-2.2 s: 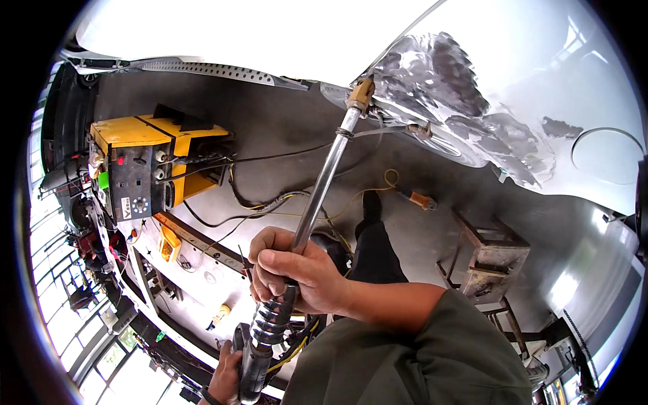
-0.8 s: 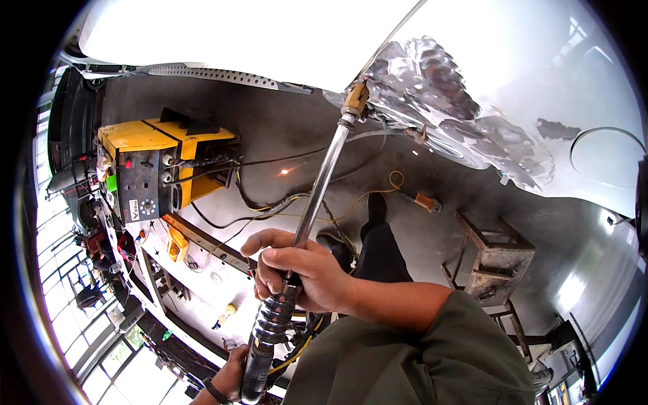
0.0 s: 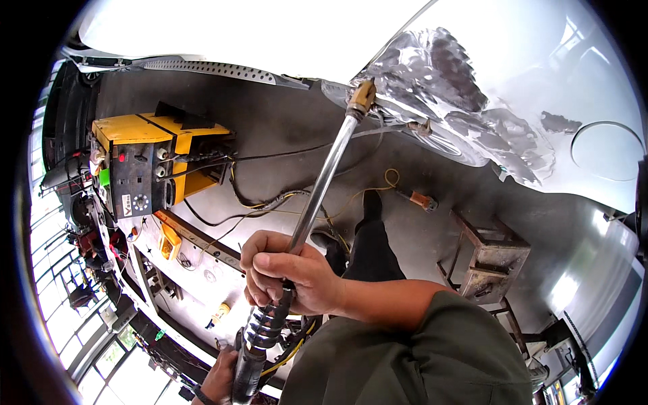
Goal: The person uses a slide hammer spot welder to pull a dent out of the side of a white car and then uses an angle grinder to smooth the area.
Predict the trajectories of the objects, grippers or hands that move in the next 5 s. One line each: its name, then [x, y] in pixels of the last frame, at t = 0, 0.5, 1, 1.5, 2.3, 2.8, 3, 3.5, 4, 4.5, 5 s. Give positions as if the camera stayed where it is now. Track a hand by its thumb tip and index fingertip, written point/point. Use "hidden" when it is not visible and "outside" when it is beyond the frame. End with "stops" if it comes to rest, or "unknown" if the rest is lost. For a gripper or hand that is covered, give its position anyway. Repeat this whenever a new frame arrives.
left hand: [250, 373]/[241, 348] [250, 362]/[249, 348] [261, 372]/[266, 364] [238, 365]/[250, 362] [252, 358]/[258, 359] [258, 373]/[262, 358] [256, 371]/[265, 368] [248, 370]/[259, 370] [248, 371]/[258, 369] [249, 374]/[259, 362] [250, 346]/[265, 360]
right hand: [262, 256]/[251, 265] [272, 242]/[255, 250] [274, 246]/[250, 241] [322, 158]/[286, 156] [272, 243]/[257, 250] [267, 241]/[249, 245] [262, 243]/[245, 236] [362, 101]/[327, 87] [261, 259]/[247, 262] [265, 246]/[243, 245] [307, 173]/[282, 159]

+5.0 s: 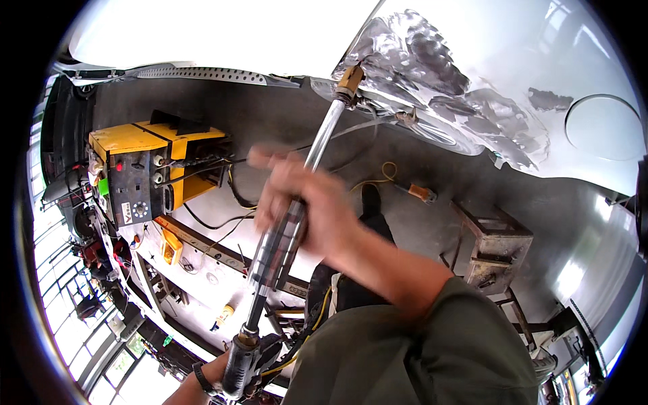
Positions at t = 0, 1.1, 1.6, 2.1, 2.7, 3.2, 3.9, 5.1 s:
chrome slide hammer spot welder: [286, 221] [309, 208] [324, 201] [333, 201] [324, 211] [314, 214] [320, 213] [312, 210]
left hand: [246, 348]/[262, 361] [258, 307]/[266, 320] [284, 309]/[291, 320] [294, 310]/[304, 319] [288, 315]/[304, 330] [273, 328]/[289, 335] [275, 317]/[294, 328] [277, 322]/[294, 332]
right hand: [279, 170]/[257, 159] [260, 219]/[252, 219] [274, 227]/[268, 230] [283, 232]/[277, 234] [282, 236]/[272, 232] [284, 216]/[267, 212] [275, 240]/[265, 237] [266, 235]/[257, 235]

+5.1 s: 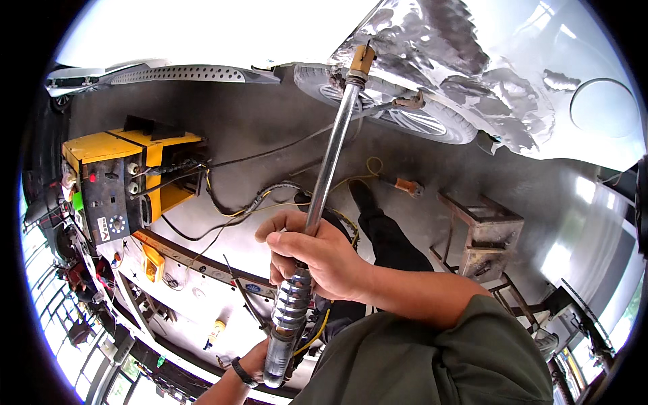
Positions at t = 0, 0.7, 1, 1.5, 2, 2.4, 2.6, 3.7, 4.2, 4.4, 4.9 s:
chrome slide hammer spot welder: [316, 207] [310, 201] [311, 203] [294, 207] [280, 212] [265, 211] [261, 220] [281, 205] [266, 214] stops
left hand: [283, 336]/[301, 345] [278, 333]/[295, 337] [279, 333]/[295, 339] [263, 338]/[275, 347] [228, 353]/[243, 365] [212, 349]/[229, 359] [212, 356]/[223, 361] [235, 339]/[247, 341] [216, 333]/[233, 342] [211, 342]/[227, 347] [209, 344]/[222, 346]
right hand: [273, 237]/[260, 239] [263, 231]/[250, 233] [262, 229]/[251, 229] [250, 227]/[235, 225] [261, 183]/[225, 188] [309, 99]/[260, 87] [206, 263]/[189, 262] [237, 220]/[220, 219] [306, 93]/[269, 85] [244, 218]/[216, 208] [217, 244]/[200, 246]

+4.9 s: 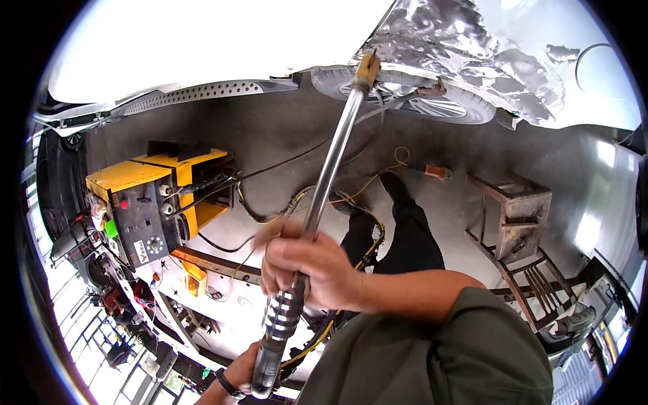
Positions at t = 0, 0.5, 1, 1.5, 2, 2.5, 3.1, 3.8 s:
chrome slide hammer spot welder: [314, 215] [327, 205] [329, 201] [332, 199] [328, 201] [321, 214] [316, 210] [348, 201]
left hand: [264, 348]/[276, 348] [281, 339]/[293, 338] [287, 338]/[299, 336] [295, 342]/[306, 338] [305, 344]/[316, 351] [284, 350]/[297, 355] [270, 343]/[285, 356] [321, 329]/[331, 323]
right hand: [275, 246]/[258, 251] [294, 228]/[279, 229] [299, 229]/[284, 228] [301, 229]/[283, 226] [297, 230]/[276, 219] [351, 117]/[313, 115] [300, 196]/[274, 201] [318, 227]/[304, 228]

